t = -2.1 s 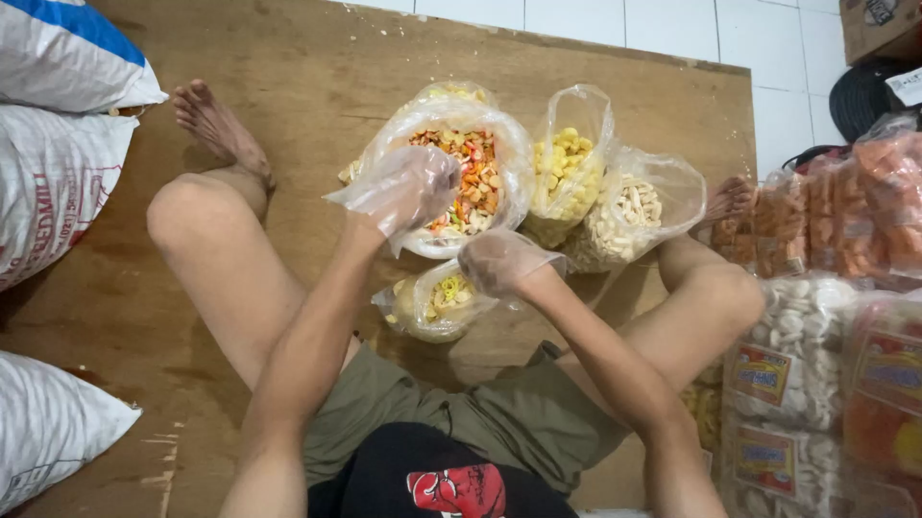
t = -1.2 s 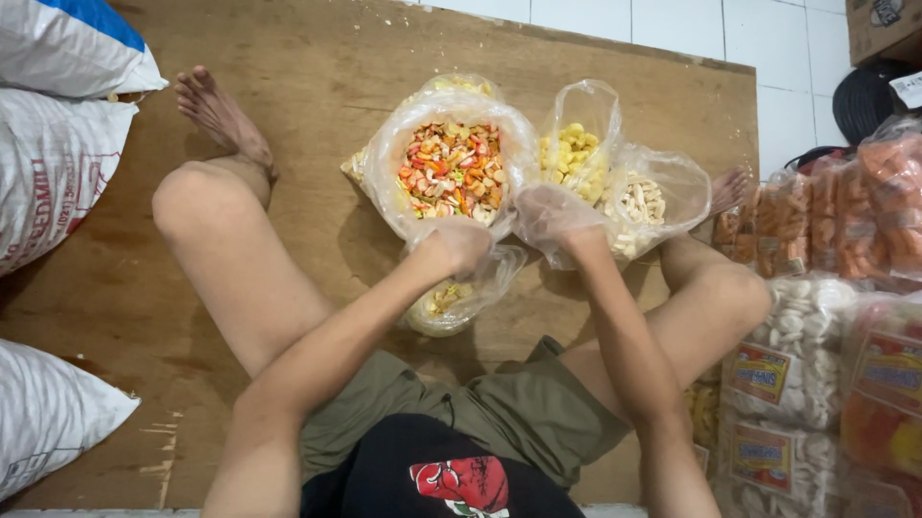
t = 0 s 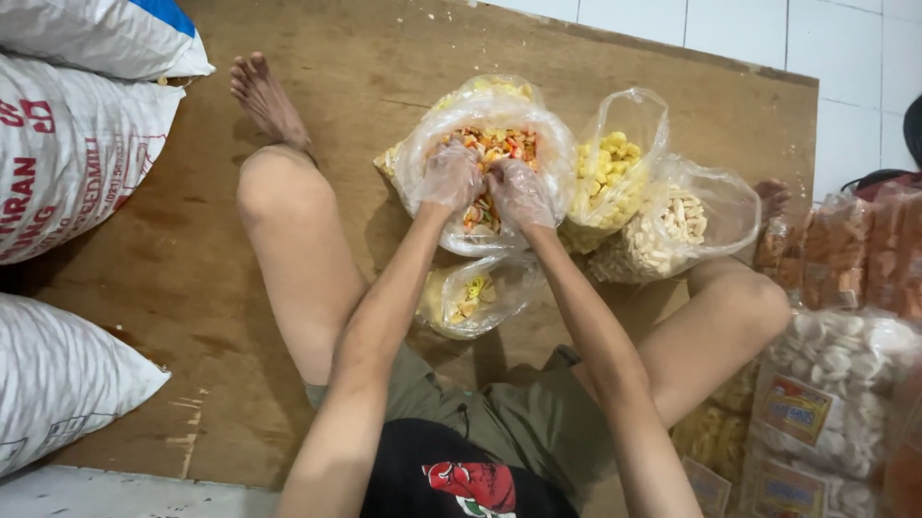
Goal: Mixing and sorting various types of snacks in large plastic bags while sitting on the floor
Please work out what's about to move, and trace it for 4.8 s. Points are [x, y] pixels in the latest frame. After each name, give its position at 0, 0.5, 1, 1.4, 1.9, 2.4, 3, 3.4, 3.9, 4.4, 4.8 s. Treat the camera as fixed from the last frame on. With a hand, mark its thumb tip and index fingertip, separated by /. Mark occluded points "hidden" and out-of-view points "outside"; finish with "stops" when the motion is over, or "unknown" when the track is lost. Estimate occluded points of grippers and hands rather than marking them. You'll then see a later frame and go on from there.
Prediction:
pale yellow cracker: hidden hidden hidden hidden hidden hidden [489, 182] [514, 219] hidden hidden hidden
left hand: [474, 172]/[466, 164] [474, 160]/[472, 163] [470, 162]/[476, 151] [471, 234]/[460, 230] [461, 216]/[459, 211] [448, 197]/[445, 201] [478, 180]/[479, 179] [489, 210]/[489, 208] [487, 258]/[470, 255] [470, 224]/[454, 209] [481, 198]/[471, 195]
right hand: [482, 179]/[484, 172] [481, 181]/[483, 177] [487, 188]/[491, 181] [492, 261]/[497, 262] [498, 233]/[502, 238] [494, 237]/[500, 233] [490, 205]/[494, 192] [518, 234]/[521, 229] [505, 297]/[517, 285] [490, 296]/[499, 290] [483, 286]/[485, 279]

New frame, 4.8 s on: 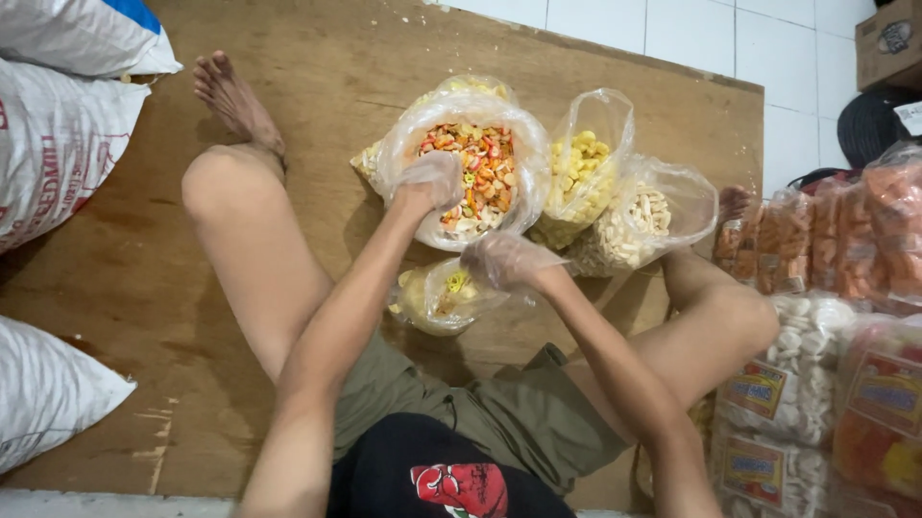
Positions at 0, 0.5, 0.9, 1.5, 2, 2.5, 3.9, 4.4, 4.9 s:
small yellow snack piece: hidden hidden hidden hidden [462, 139] [483, 120] hidden hidden hidden
left hand: [458, 196]/[448, 194] [464, 152]/[459, 146] [469, 146]/[468, 145] [463, 145]/[471, 142] [464, 150]/[473, 134] [473, 129]/[478, 130] [451, 214]/[442, 215] [491, 294]/[483, 287] [489, 224]/[482, 219]
right hand: [464, 281]/[466, 274] [471, 158]/[476, 145] [466, 145]/[467, 132] [463, 141]/[461, 133] [469, 140]/[467, 130] [480, 135]/[483, 124] [509, 260]/[516, 258] [527, 229]/[534, 225] [475, 168]/[475, 158]

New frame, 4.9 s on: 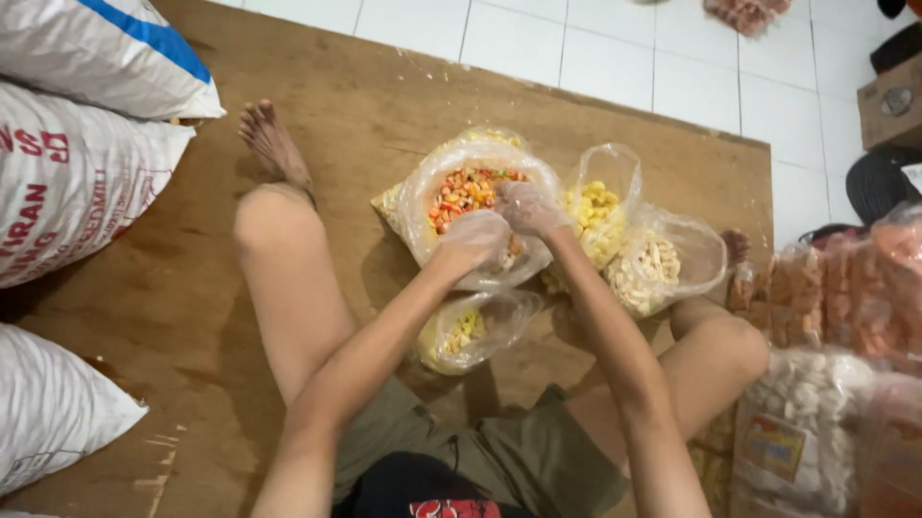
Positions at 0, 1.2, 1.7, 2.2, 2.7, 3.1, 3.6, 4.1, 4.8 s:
tan cracker piece: hidden hidden hidden hidden hidden hidden [519, 170] [528, 184] [494, 267]
left hand: [505, 258]/[498, 254] [466, 175]/[463, 176] [462, 173]/[464, 190] [468, 176]/[471, 170] [478, 170]/[480, 166] [482, 171]/[486, 169] [519, 177]/[526, 170] [518, 188]/[525, 188] [493, 215]/[496, 216]
right hand: [493, 205]/[493, 197] [468, 168]/[474, 168] [476, 172]/[486, 175] [476, 170]/[479, 179] [475, 179]/[480, 178] [491, 178]/[495, 169] [503, 179]/[517, 170] [522, 196]/[526, 183] [488, 288]/[493, 281]

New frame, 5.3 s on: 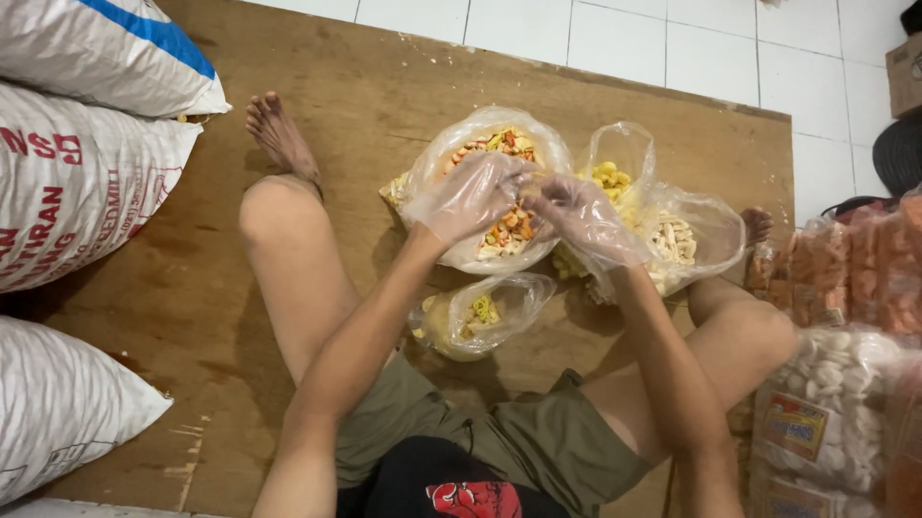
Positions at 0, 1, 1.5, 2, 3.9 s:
left hand: [518, 195]/[521, 196] [510, 294]/[494, 290] [475, 188]/[468, 191] [491, 173]/[488, 175] [512, 270]/[502, 260]
right hand: [517, 199]/[525, 204] [535, 263]/[544, 265] [514, 209]/[506, 186] [505, 201]/[496, 184] [525, 242]/[523, 236]

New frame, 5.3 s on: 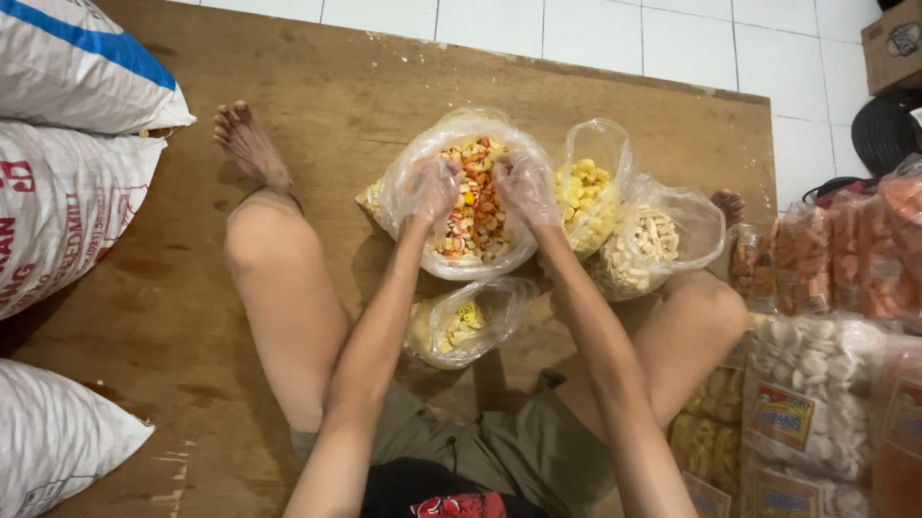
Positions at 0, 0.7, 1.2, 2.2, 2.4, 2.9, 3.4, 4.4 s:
left hand: [463, 183]/[465, 176] [475, 239]/[467, 234] [484, 308]/[472, 295] [468, 158]/[458, 165] [459, 154]/[458, 159] [464, 143]/[466, 147] [460, 146]/[465, 147] [463, 195]/[464, 177]
right hand: [489, 175]/[487, 172] [512, 233]/[507, 221] [519, 304]/[527, 293] [481, 170]/[486, 161] [478, 173]/[477, 158] [473, 170]/[477, 156] [474, 170]/[479, 169] [473, 187]/[466, 163]

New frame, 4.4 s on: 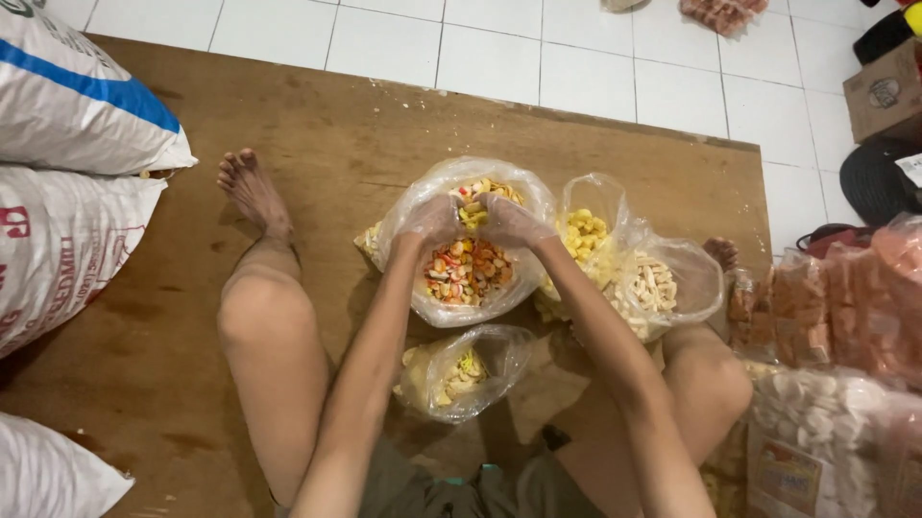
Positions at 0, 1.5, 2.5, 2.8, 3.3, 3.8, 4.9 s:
left hand: [464, 243]/[465, 224] [473, 231]/[465, 240] [478, 337]/[475, 340] [449, 266]/[439, 267] [455, 248]/[452, 253] [451, 253]/[446, 254] [439, 247]/[435, 255]
right hand: [474, 238]/[468, 213] [472, 232]/[471, 229] [503, 291]/[498, 278] [514, 324]/[515, 317] [495, 311]/[488, 302] [473, 245]/[468, 225] [491, 351]/[475, 337]

